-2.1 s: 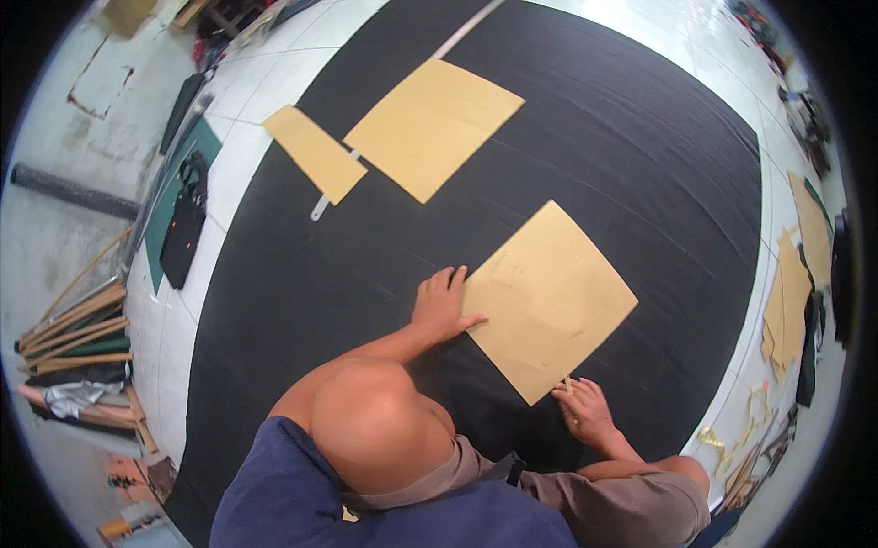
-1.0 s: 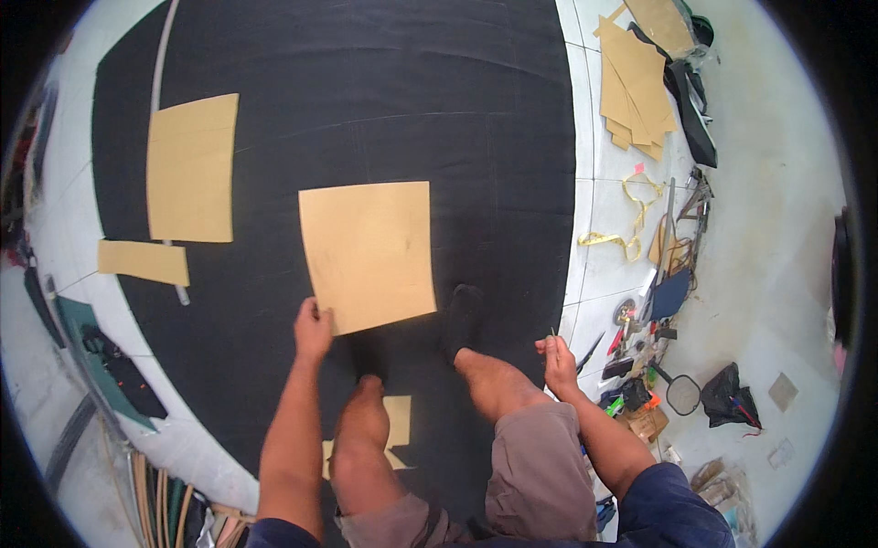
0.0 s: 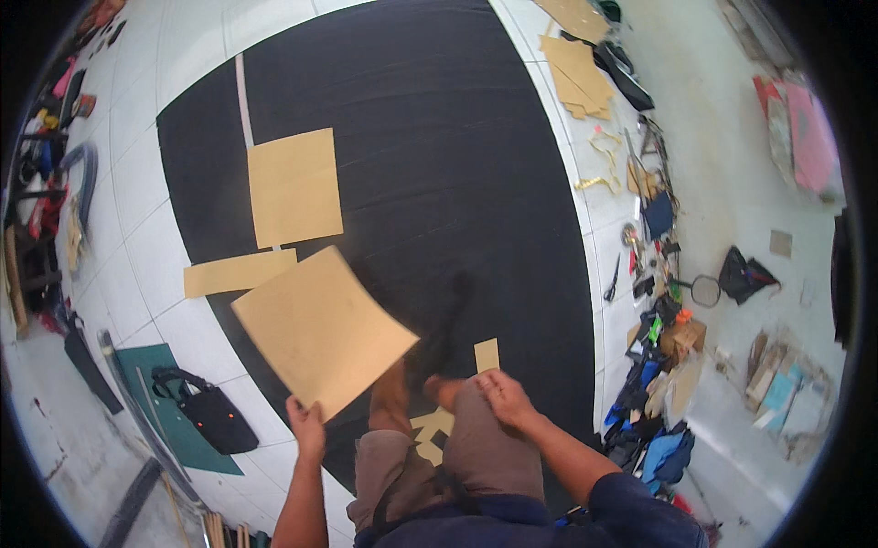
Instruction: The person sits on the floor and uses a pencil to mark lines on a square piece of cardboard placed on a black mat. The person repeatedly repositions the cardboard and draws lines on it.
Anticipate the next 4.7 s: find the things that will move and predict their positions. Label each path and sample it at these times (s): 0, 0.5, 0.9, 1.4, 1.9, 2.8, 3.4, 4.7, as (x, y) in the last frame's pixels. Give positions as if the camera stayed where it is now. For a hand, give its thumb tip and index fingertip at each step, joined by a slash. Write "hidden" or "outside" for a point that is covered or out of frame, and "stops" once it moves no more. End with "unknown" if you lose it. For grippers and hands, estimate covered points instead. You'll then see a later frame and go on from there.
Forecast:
square tan cardboard template: (324, 333) (256, 364) (277, 400) (272, 420) (282, 419) (300, 350) stops
thin yellow pencil: (500, 381) (444, 453) (390, 500) (341, 509) (352, 484) (322, 342) (319, 333) (323, 319)
left hand: (317, 404)/(303, 391) (251, 426)/(239, 415) (257, 452)/(249, 440) (252, 463)/(246, 452) (262, 463)/(255, 451) (259, 367)/(247, 349) (258, 352)/(244, 338) (252, 349)/(244, 339)
right hand: (487, 380)/(485, 380) (439, 462)/(440, 457) (376, 513)/(389, 508) (326, 519)/(342, 519) (343, 497)/(347, 493) (315, 355)/(313, 344) (311, 344)/(309, 333) (312, 326)/(312, 316)

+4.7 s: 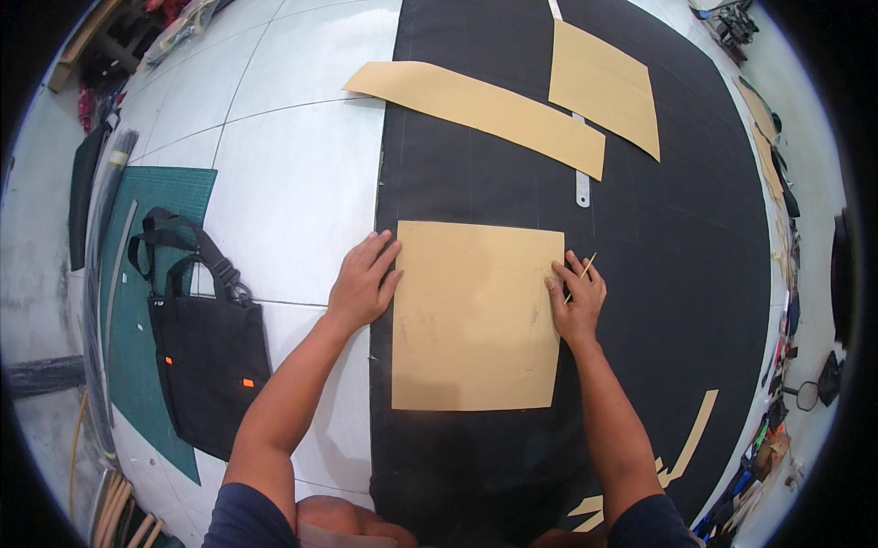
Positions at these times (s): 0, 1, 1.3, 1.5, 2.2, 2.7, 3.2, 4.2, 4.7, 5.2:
thin yellow pencil: (582, 275) (578, 270) (584, 271) (585, 271) (581, 266) (512, 265) (518, 260) (405, 385) (409, 389) (412, 334)
left hand: (396, 273)/(396, 243) (392, 270)/(392, 240) (399, 270)/(398, 239) (401, 269)/(399, 238) (396, 273)/(394, 241) (398, 271)/(396, 239) (473, 426)/(467, 379) (478, 436)/(467, 387) (476, 440)/(468, 390) (475, 428)/(468, 388)
right hand: (549, 283)/(557, 264) (547, 281)/(552, 263) (555, 279)/(560, 261) (555, 279)/(560, 261) (552, 279)/(557, 262) (497, 289)/(493, 265) (502, 285)/(496, 259) (401, 399)/(397, 390) (406, 399)/(403, 393) (407, 344)/(406, 335)

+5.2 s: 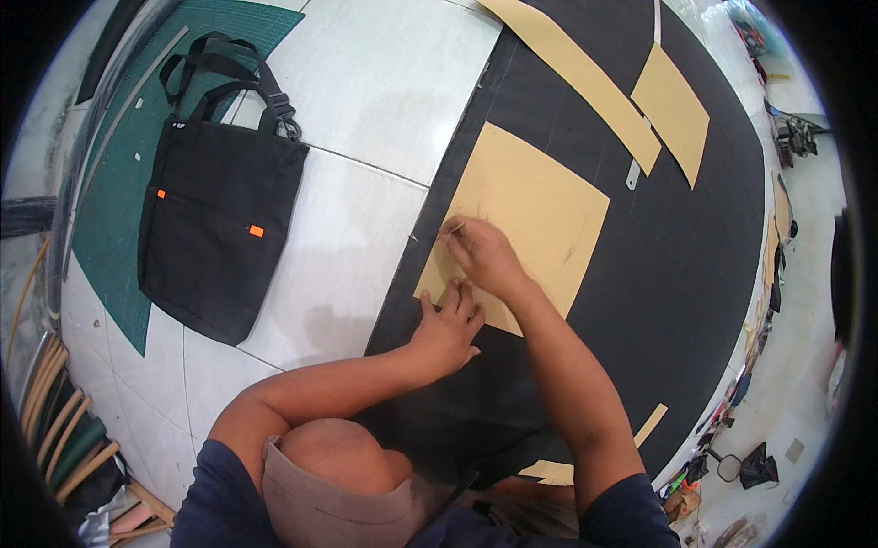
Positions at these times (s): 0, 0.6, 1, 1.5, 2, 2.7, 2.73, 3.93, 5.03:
thin yellow pencil: (454, 230) (494, 130) (499, 118) (502, 221) (496, 338) (421, 305) (420, 305) (502, 332) (627, 352)
left hand: (472, 350)/(478, 307) (464, 327)/(475, 290) (461, 326)/(473, 289) (461, 322)/(473, 287) (449, 293)/(462, 283) (415, 289)/(462, 283) (416, 288)/(462, 283) (420, 279)/(489, 282) (424, 292)/(481, 281)
right hand: (447, 239)/(447, 230) (486, 135)/(488, 133) (496, 121)/(495, 117) (472, 184)/(470, 174) (486, 337)/(484, 327) (416, 310)/(415, 300) (416, 309)/(414, 300) (499, 335)/(497, 328) (623, 356)/(624, 348)

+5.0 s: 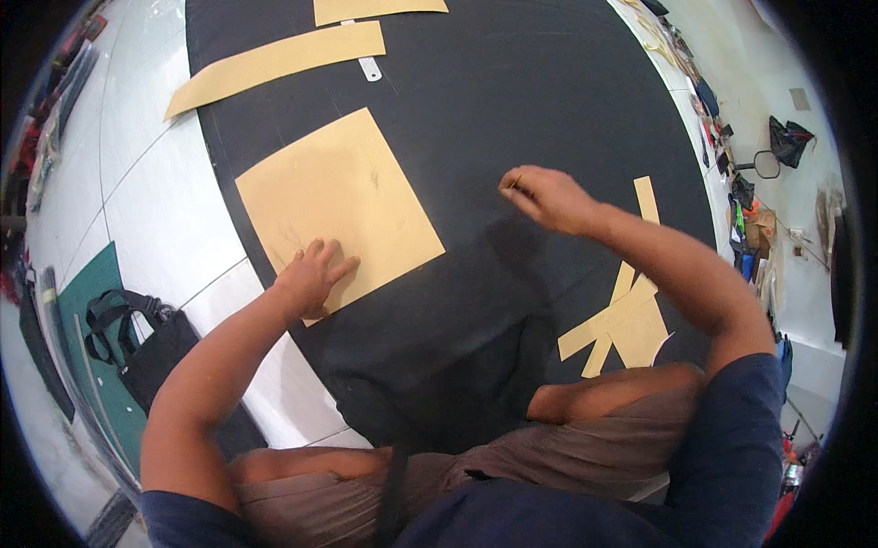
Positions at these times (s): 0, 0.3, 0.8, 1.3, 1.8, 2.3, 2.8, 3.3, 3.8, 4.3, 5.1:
square tan cardboard template: (339, 215) (339, 215) (339, 215) (339, 215) (339, 215) (339, 215) (339, 215) (339, 215) (339, 215) (349, 219) (464, 160)
thin yellow pencil: (510, 188) (485, 176) (374, 112) (371, 105) (404, 165) (441, 234) (443, 247) (422, 212) (363, 108) (471, 194) (544, 191)
left hand: (325, 313)/(353, 263) (390, 272)/(359, 244) (397, 264)/(360, 219) (401, 265)/(363, 216) (398, 262)/(360, 211) (398, 261)/(359, 212) (400, 263)/(360, 213) (398, 262)/(360, 212) (400, 265)/(359, 216) (415, 272)/(372, 244) (384, 174)/(362, 138)
right hand: (508, 195)/(506, 187) (488, 182)/(483, 176) (377, 112)/(372, 111) (373, 108)/(368, 106) (426, 215)/(415, 208) (447, 238)/(441, 233) (446, 252)/(443, 247) (427, 219)/(425, 214) (366, 116)/(367, 111) (463, 210)/(454, 201) (523, 204)/(535, 205)

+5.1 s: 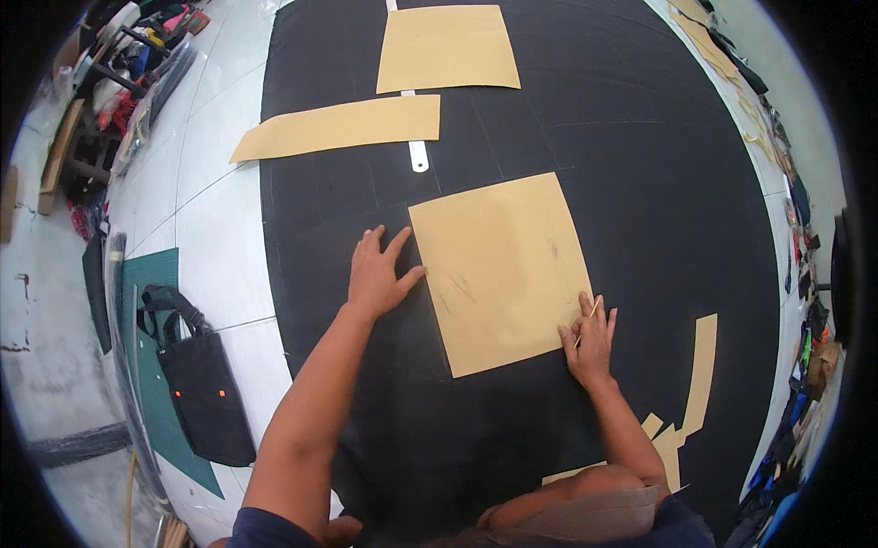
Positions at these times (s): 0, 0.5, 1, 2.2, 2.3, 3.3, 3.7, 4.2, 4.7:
left hand: (417, 273)/(403, 231) (421, 267)/(409, 224) (422, 266)/(409, 222) (423, 295)/(404, 229) (422, 295)/(403, 229) (428, 285)/(409, 220) unknown

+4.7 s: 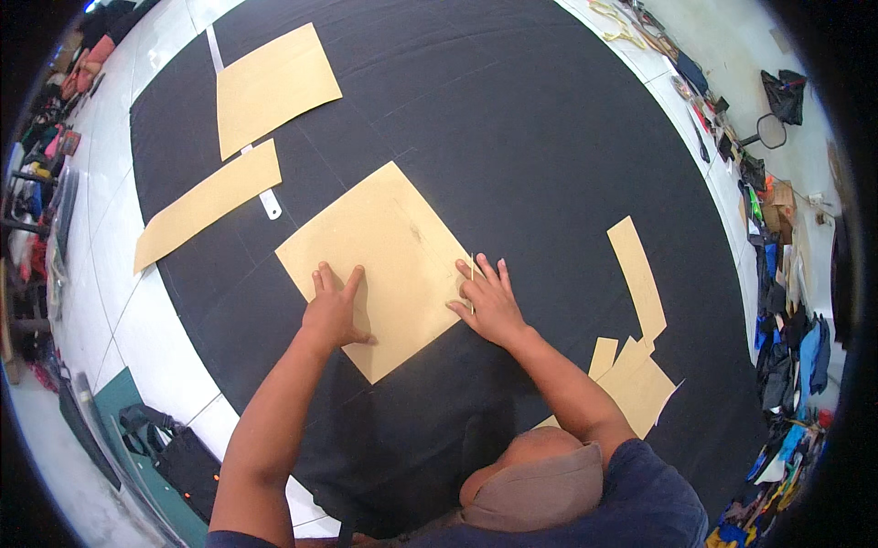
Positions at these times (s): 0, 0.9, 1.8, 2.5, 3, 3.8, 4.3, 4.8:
thin yellow pencil: (472, 274) (385, 374) (435, 336) (508, 284) (506, 284) (390, 376) (413, 355) (511, 286)
right hand: (452, 306)/(466, 295) (385, 380)/(379, 373) (430, 344)/(431, 338) (504, 287)/(505, 284) (502, 287)/(504, 283) (392, 381)/(390, 374) (410, 360)/(411, 353) (509, 287)/(510, 282)

